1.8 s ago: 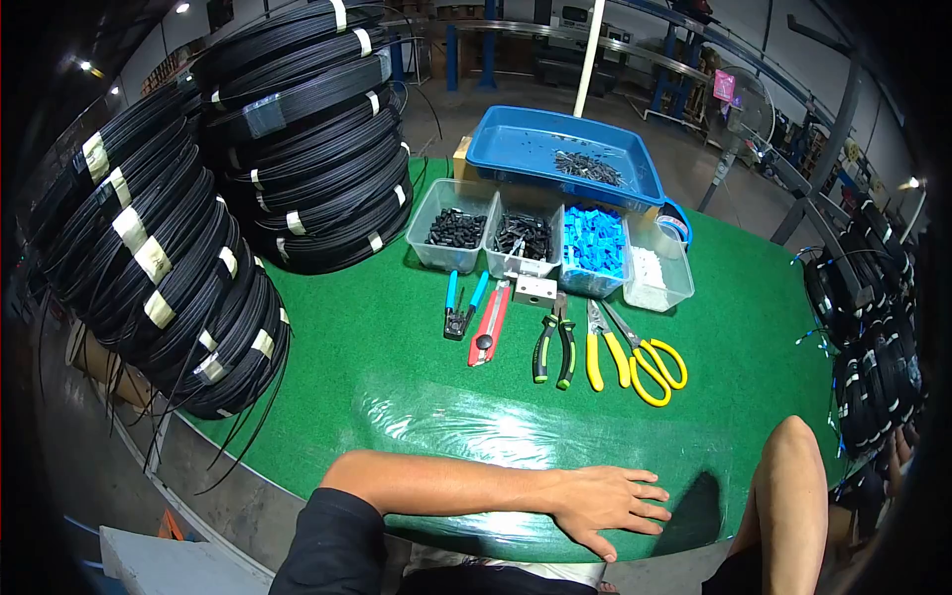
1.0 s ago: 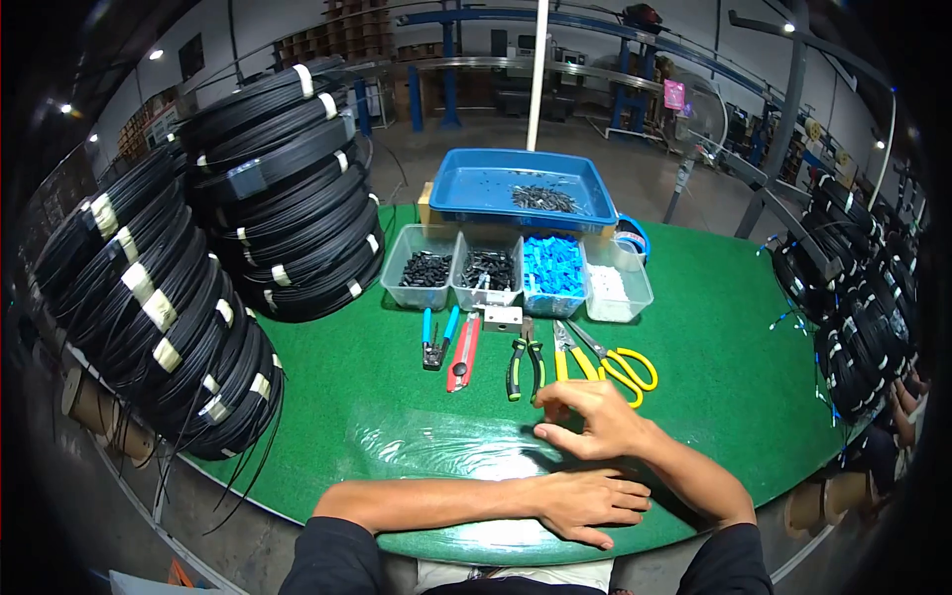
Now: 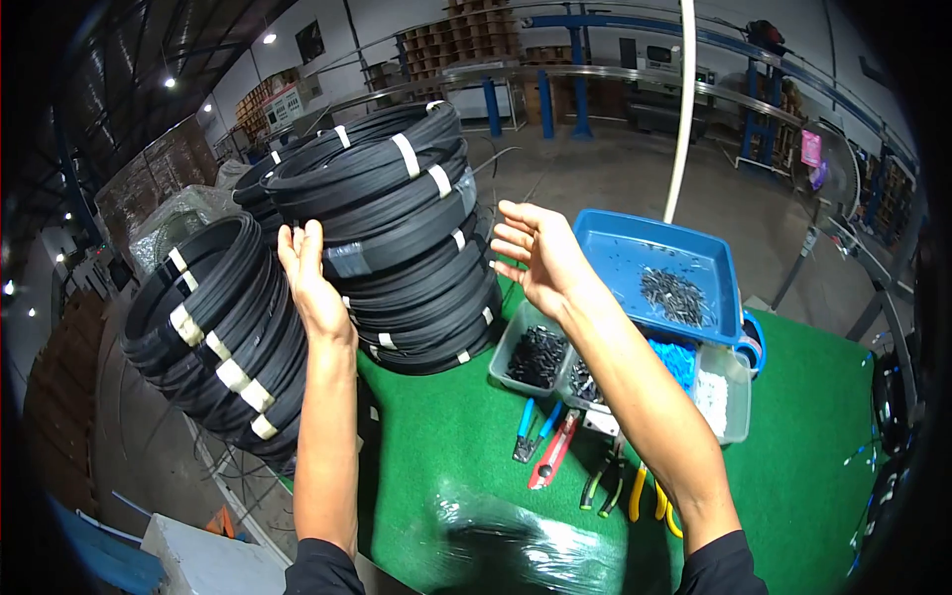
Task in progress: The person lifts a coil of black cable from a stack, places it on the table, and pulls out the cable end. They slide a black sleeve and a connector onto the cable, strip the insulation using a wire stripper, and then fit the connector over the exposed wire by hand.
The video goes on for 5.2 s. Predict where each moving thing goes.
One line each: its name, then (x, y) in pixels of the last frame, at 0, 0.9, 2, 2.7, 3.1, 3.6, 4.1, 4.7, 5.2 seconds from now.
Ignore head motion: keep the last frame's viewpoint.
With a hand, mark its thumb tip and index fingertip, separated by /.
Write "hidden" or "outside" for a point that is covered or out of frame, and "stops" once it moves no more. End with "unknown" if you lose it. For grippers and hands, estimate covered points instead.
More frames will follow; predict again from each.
coil of black cable: (369, 152) (373, 149) (464, 108) (625, 569) (580, 573) (579, 559) (579, 554) (573, 558) (561, 547)
left hand: (304, 225)/(284, 226) (297, 164)/(270, 192) (294, 71)/(320, 87) (520, 565)/(525, 526) (482, 564)/(495, 525) (492, 554)/(499, 507) (496, 547)/(489, 499) (511, 514)/(519, 463) (502, 507)/(499, 446)
right hand: (504, 202)/(497, 212) (421, 145)/(473, 119) (614, 88)/(623, 34) (734, 576)/(792, 503) (676, 581)/(735, 521) (665, 559)/(714, 506) (676, 536)/(710, 505) (663, 541)/(680, 511) (652, 525)/(663, 502)

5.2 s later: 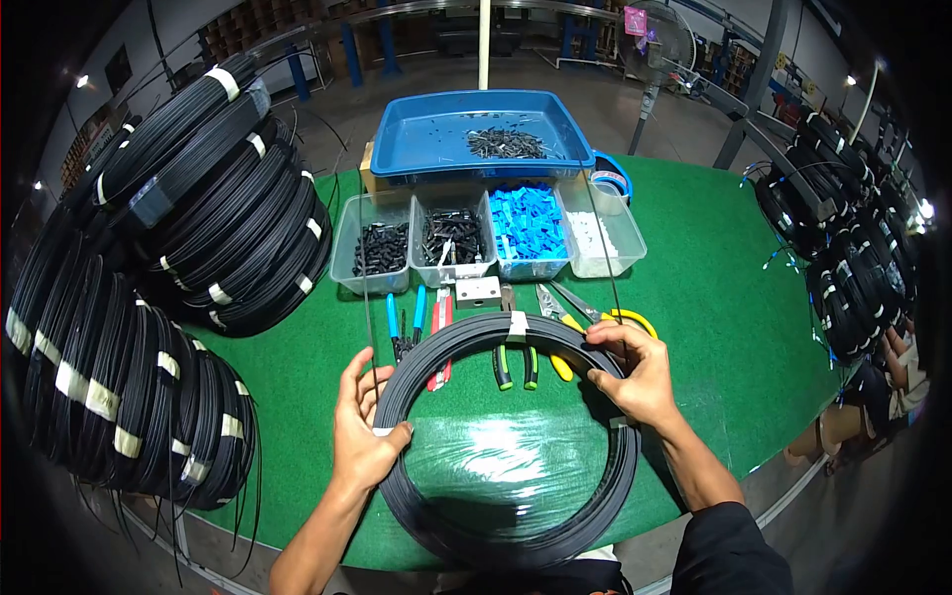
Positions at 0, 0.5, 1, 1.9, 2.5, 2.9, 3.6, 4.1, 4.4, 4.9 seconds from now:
coil of black cable: (506, 440) (510, 438) (509, 427) (473, 419) (469, 415) (462, 401) (464, 401) (467, 401) (470, 402) (487, 412)
left hand: (410, 423)/(371, 351) (415, 330)/(429, 307) (416, 345)/(441, 327) (417, 374)/(431, 327) (413, 345)/(403, 319) (346, 251)/(354, 250) (377, 238)/(386, 223) (370, 236)/(384, 224) (369, 242)/(379, 232) (396, 224)/(394, 210)
right hand: (596, 371)/(592, 338) (656, 246)/(659, 238) (637, 243)/(633, 232) (540, 215)/(544, 216) (455, 223)/(463, 224) (438, 239)/(441, 234) (436, 240)/(431, 233) (435, 241)/(431, 234) (430, 242)/(427, 237) (496, 225)/(500, 219)

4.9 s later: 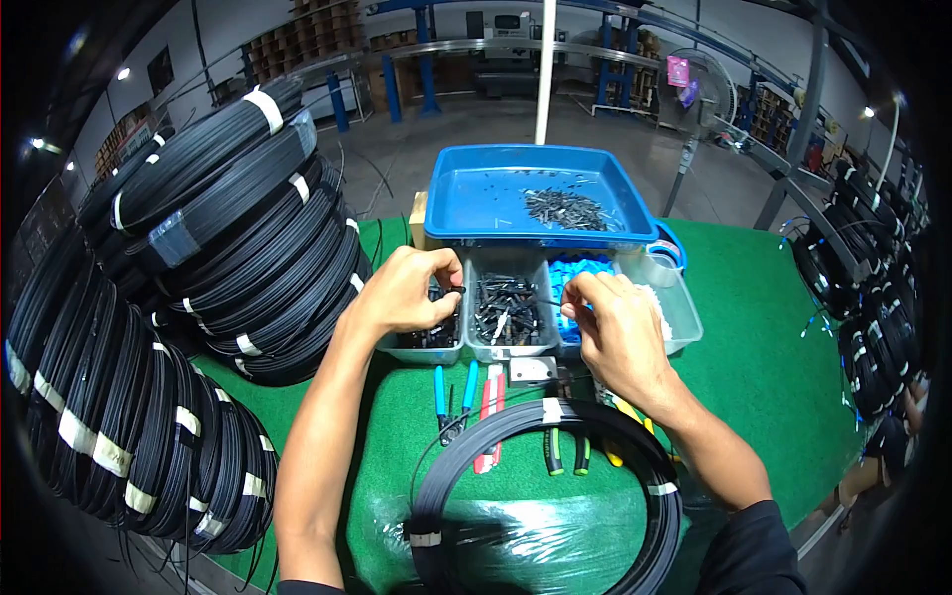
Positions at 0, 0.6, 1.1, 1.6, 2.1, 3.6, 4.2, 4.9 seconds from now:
coil of black cable: (546, 509) (571, 525) (538, 506) (527, 504) (541, 513) (587, 531) (588, 531) (596, 532)
small black sleeve: (454, 292) (547, 340) hidden hidden hidden hidden hidden hidden
small black connector: hidden hidden hidden hidden (449, 288) (568, 353) (565, 354) (604, 391)
left hand: (455, 297)/(453, 281) (536, 344)/(540, 329) (414, 296)/(427, 289) (420, 303)/(439, 296) (443, 299)/(445, 283) (557, 371)/(556, 343) (553, 371)/(551, 341) (589, 399)/(585, 379)
right hand: (569, 314)/(574, 308) (624, 360)/(625, 354) (525, 332)/(510, 308) (501, 333)/(489, 311) (525, 325)/(532, 320) (642, 376)/(644, 370) (641, 380)/(643, 372) (626, 401)/(628, 384)

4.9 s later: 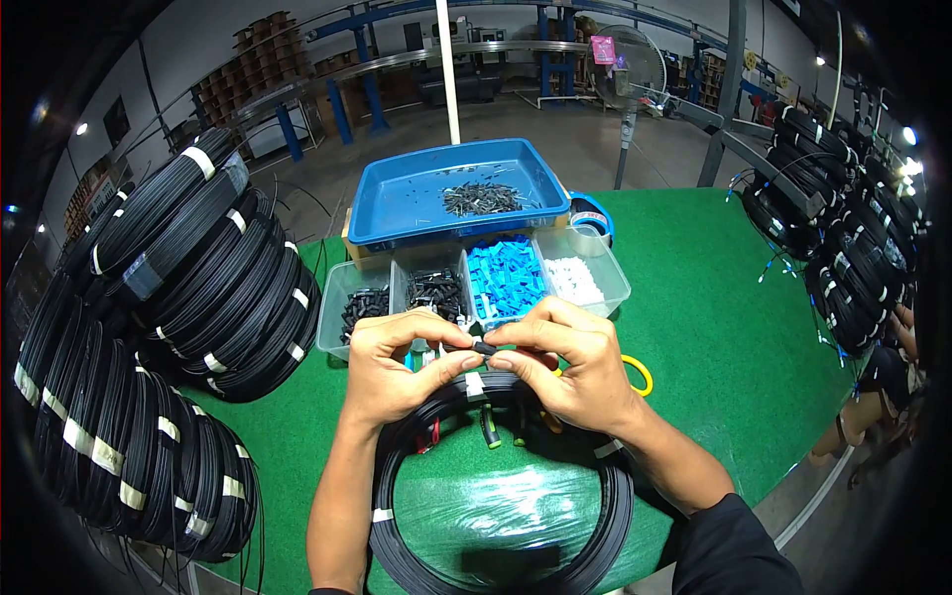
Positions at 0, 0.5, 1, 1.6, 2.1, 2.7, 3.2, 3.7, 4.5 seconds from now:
coil of black cable: (501, 488) (503, 488) (474, 494) (450, 486) (417, 468) (428, 494) (515, 519) (525, 496) (523, 493)
blue-handled wire stripper: (397, 395) (397, 395) (397, 395) (397, 395) (387, 408) (356, 334) (615, 259) (578, 274) (592, 269)
small black connector: (483, 348) (479, 329) hidden hidden hidden hidden hidden hidden hidden
left hand: (473, 359)/(464, 340) (454, 329)/(452, 317) (371, 332)/(395, 321) (451, 488)/(451, 483) (438, 483)/(435, 464) (438, 436)/(463, 410) (489, 370)/(479, 338) (495, 382)/(491, 376) (504, 387)/(501, 380)
right hand: (507, 356)/(503, 339) (497, 340)/(502, 324) (539, 344)/(538, 323) (407, 381)/(371, 381) (379, 386)/(375, 388) (387, 346)/(345, 313) (631, 247)/(616, 213) (613, 231)/(572, 247) (639, 232)/(589, 217)

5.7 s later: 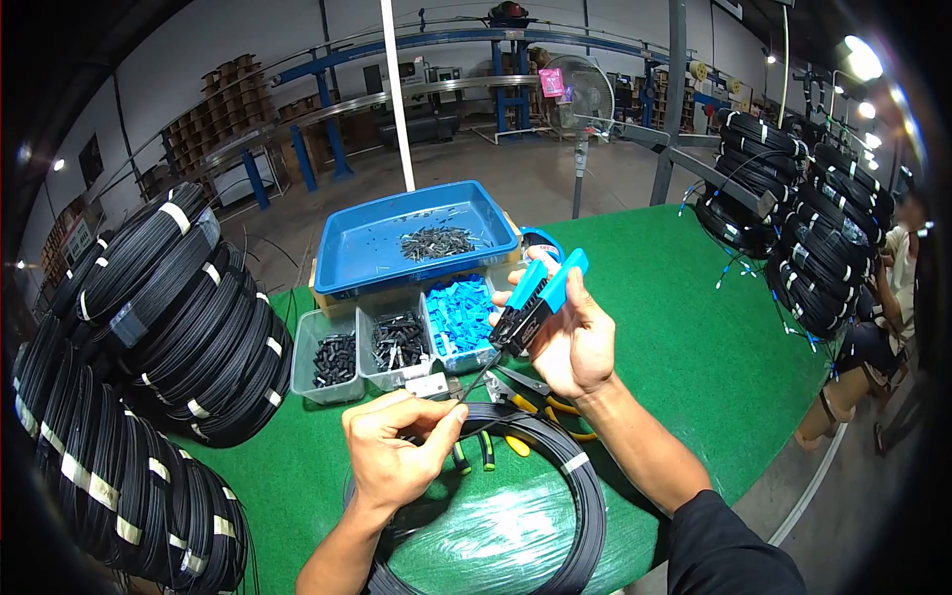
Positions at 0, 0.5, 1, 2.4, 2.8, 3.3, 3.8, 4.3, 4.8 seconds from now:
coil of black cable: (476, 509) (476, 511) (470, 510) (500, 511) (498, 511) stops
blue-handled wire stripper: (535, 303) (535, 305) (539, 311) (656, 323) (619, 328) (594, 340) (588, 332) (590, 337) (585, 342)
left hand: (457, 409)/(454, 409) (454, 408)/(450, 408) (461, 406)/(455, 406) (515, 459)/(519, 445) (524, 467)/(530, 453) (512, 451)/(513, 436) (508, 446)/(508, 433) (519, 451)/(519, 438) (527, 465)/(526, 451)
right hand: (584, 268)/(535, 250) (581, 270)/(533, 253) (592, 285)/(546, 238) (726, 318)/(663, 228) (688, 304)/(636, 247) (655, 305)/(604, 257) (639, 299)/(596, 253) (632, 302)/(594, 264) (617, 284)/(586, 276)

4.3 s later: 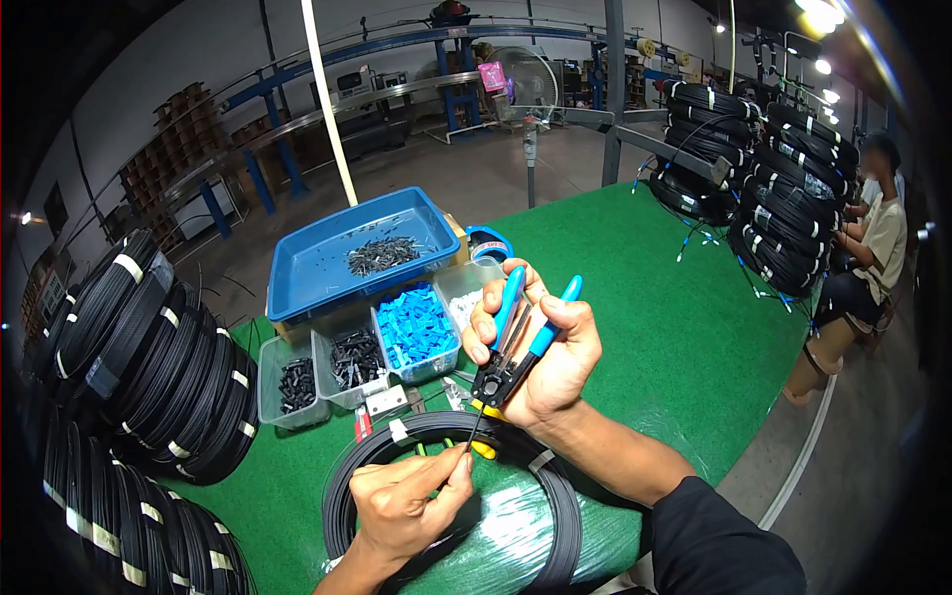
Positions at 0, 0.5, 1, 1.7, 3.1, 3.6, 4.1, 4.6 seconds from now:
coil of black cable: (452, 516) (451, 515) (452, 514) (454, 517) (367, 550) (348, 530) (347, 518) (393, 546)
blue-handled wire stripper: (519, 339) (516, 344) (515, 348) (525, 339) (276, 457) (257, 481) (277, 480) (263, 474)
left hand: (465, 461)/(462, 448) (476, 474)/(472, 460) (481, 477)/(478, 465) (456, 466)/(454, 459) (403, 519)/(407, 504) (355, 509)/(366, 497) (354, 499)/(369, 489) (367, 460)/(382, 436)
right hand: (561, 297)/(516, 262) (544, 279)/(510, 275) (523, 274)/(506, 287) (545, 259)/(514, 261) (349, 448)/(310, 432) (310, 496)/(276, 468) (326, 479)/(273, 471) (353, 381)/(312, 365)

